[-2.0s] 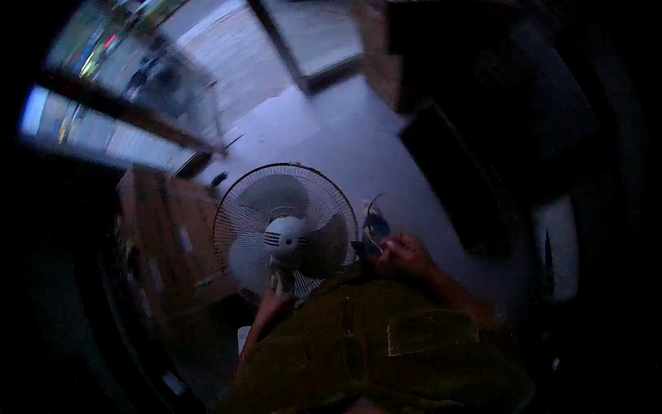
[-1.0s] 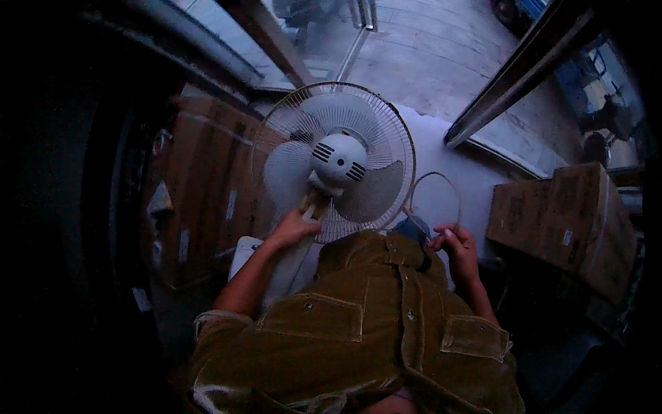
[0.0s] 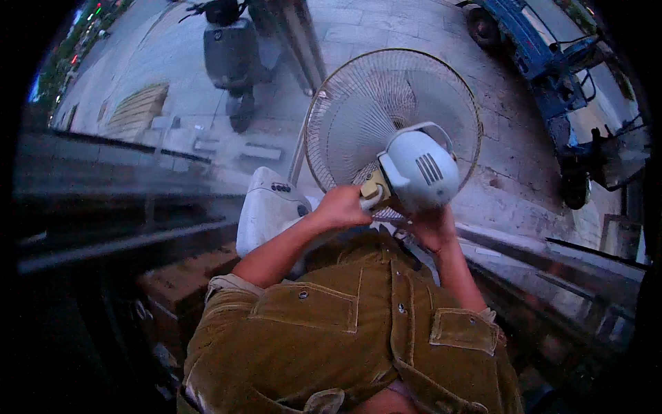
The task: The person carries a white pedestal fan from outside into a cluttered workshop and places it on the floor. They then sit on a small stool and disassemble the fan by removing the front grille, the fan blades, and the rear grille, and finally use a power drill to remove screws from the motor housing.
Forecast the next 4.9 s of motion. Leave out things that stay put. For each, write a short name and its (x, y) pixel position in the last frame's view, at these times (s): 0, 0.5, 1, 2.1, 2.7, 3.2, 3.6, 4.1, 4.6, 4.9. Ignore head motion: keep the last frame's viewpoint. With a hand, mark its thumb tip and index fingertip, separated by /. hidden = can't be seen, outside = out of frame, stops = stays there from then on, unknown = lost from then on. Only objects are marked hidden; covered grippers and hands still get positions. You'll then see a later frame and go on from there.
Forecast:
white electric fan: (393, 171) (427, 132) (454, 101) (412, 11) outside outside outside outside outside outside
yellowed fan grille rim band: (398, 49) (442, 27) (456, 9) outside outside outside outside outside outside outside
left hand: (367, 219)/(364, 200) (397, 167)/(399, 150) (419, 122)/(423, 108) (404, 30)/(401, 28) outside outside outside outside outside outside
right hand: (441, 190)/(412, 184) (462, 171)/(448, 155) (468, 137)/(461, 131) (439, 19)/(425, 20) outside outside outside outside outside outside

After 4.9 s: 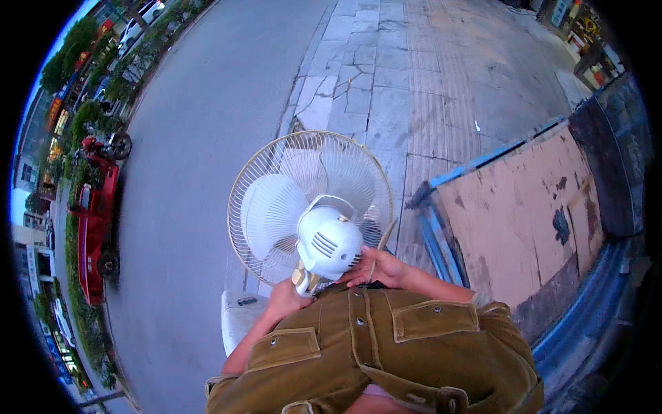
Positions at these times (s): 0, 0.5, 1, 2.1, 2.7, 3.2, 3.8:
white electric fan: (319, 233) (325, 137) (383, 61) (503, 8) outside outside hidden
yellowed fan grille rim band: (312, 131) (328, 56) (407, 13) outside outside hidden hidden
left hand: (313, 300)/(304, 282) (313, 203)/(307, 190) (350, 91)/(351, 87) (475, 20)/(475, 16) outside outside outside
right hand: (362, 245)/(338, 259) (368, 141)/(342, 160) (424, 69)/(400, 74) (521, 6)/(510, 11) outside outside unknown

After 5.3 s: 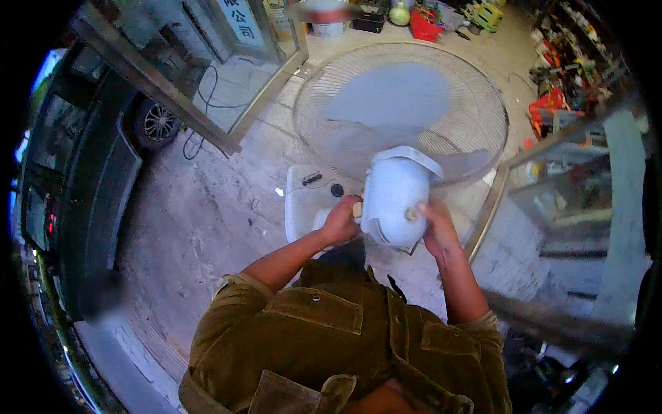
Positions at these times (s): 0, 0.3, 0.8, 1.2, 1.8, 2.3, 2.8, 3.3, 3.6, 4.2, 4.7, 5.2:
white electric fan: (393, 166) (442, 66) (519, 16) outside outside outside outside outside outside stops
yellowed fan grille rim band: (403, 45) outside outside outside outside hidden outside outside outside outside stops
left hand: (365, 225)/(364, 207) (419, 111)/(418, 95) (509, 30)/(506, 23) (512, 3)/outside outside outside outside outside (555, 3)/(554, 3) stops
right hand: (418, 209)/(413, 194) (475, 77)/(464, 83) (546, 28)/(538, 30) (547, 9)/(539, 9) outside outside outside outside outside stops

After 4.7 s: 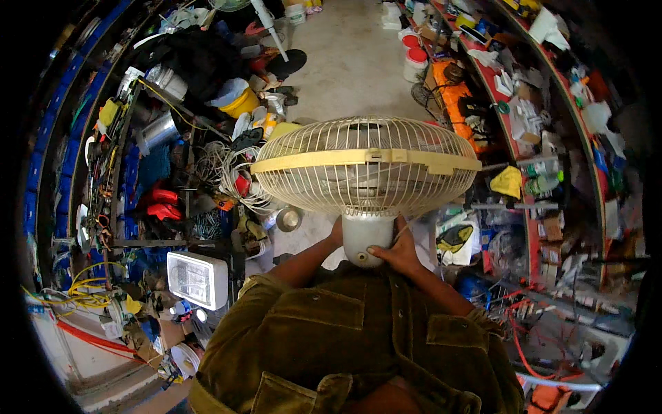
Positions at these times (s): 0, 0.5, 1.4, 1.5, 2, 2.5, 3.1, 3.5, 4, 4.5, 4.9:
white electric fan: (367, 191) (380, 89) (328, 4) (327, 2) (316, 12) (308, 44) (314, 55) (304, 52) (310, 54) (308, 65) (311, 60)
yellow plastic stool: (284, 132) (284, 132) (284, 132) (284, 132) (284, 132) (284, 132) (289, 129) (290, 137) (288, 146) (329, 155) (335, 145)
yellowed fan grille rim band: (367, 156) (369, 57) outside outside (301, 2) (294, 40) (305, 54) (297, 51) (303, 52) (302, 65) (305, 59)
left hand: (361, 218)/(366, 209) (386, 127)/(384, 117) (342, 43)/(338, 34) (341, 37)/(337, 30) (332, 31)/(326, 29) (320, 56)/(315, 55) (289, 91)/(288, 90) (290, 102)/(291, 101) (291, 110)/(295, 116) (320, 135)/(322, 137) (301, 105)/(298, 103)
right hand: (370, 250)/(389, 209) (398, 117)/(402, 99) (342, 10)/(354, 12) (339, 6)/(350, 7) (328, 9)/(331, 10) (325, 44)/(328, 42) (331, 55)/(334, 55) (316, 55)/(321, 53) (325, 56)/(329, 55) stops

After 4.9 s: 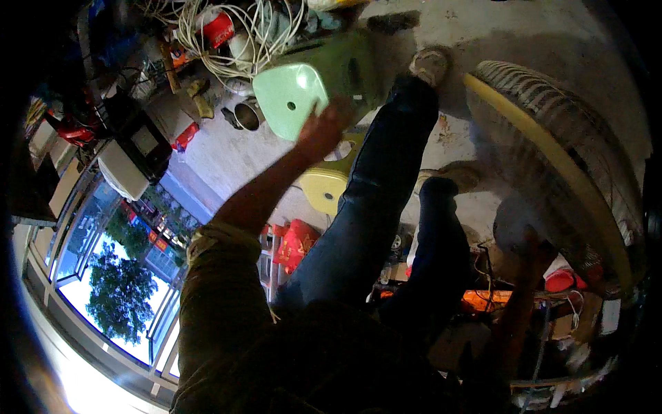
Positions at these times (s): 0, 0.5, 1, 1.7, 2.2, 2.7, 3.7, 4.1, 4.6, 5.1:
white electric fan: (548, 191) (580, 203) (618, 259) (575, 243) (417, 357) (376, 346) (567, 253) (558, 295) (523, 302) (495, 317)
green plastic stool: (310, 91) (326, 90) (356, 89) stops
yellowed fan grille rim band: (564, 166) (587, 233) (619, 266) hidden (472, 413) (412, 340) hidden (597, 346) (542, 345) (488, 357)
left hand: (340, 138)/(350, 113) (338, 106)/(362, 61) (534, 287)/(555, 264) (475, 234)/(486, 239) (340, 284)/(384, 324) (327, 278)/(386, 289) unknown
right hand: (532, 227)/(550, 223) (526, 238)/(547, 231) (579, 268)/(595, 253) (543, 271)/(558, 271) (411, 345)/(416, 335) (346, 357)/(379, 349) (534, 375)/(542, 369) (521, 374)/(525, 369) (488, 359)/(496, 357) (453, 355)/(461, 354)

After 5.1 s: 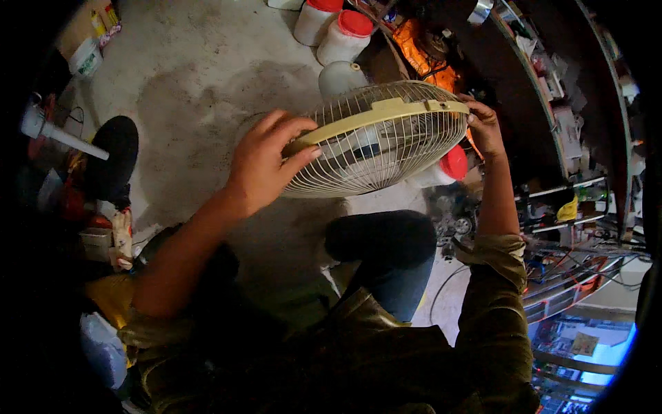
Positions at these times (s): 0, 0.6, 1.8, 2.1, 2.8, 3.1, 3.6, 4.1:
white electric fan: (364, 129) (425, 186) (429, 193) (426, 193) (415, 187) stops
yellowed fan grille rim band: (383, 112) (493, 214) (503, 223) (504, 221) (457, 241) (442, 253) (443, 258) (449, 256)
left hand: (313, 155)/(312, 124) (473, 229)/(478, 213) (494, 235)/(497, 217) (495, 233)/(500, 218) (444, 260)/(445, 244) (424, 268)/(427, 252) (426, 271)/(428, 255) (432, 269)/(434, 254)
right hand: (468, 118)/(463, 105) (500, 210)/(501, 200) (510, 228)/(516, 216) (511, 226)/(519, 215) (516, 228)/(522, 218) stops

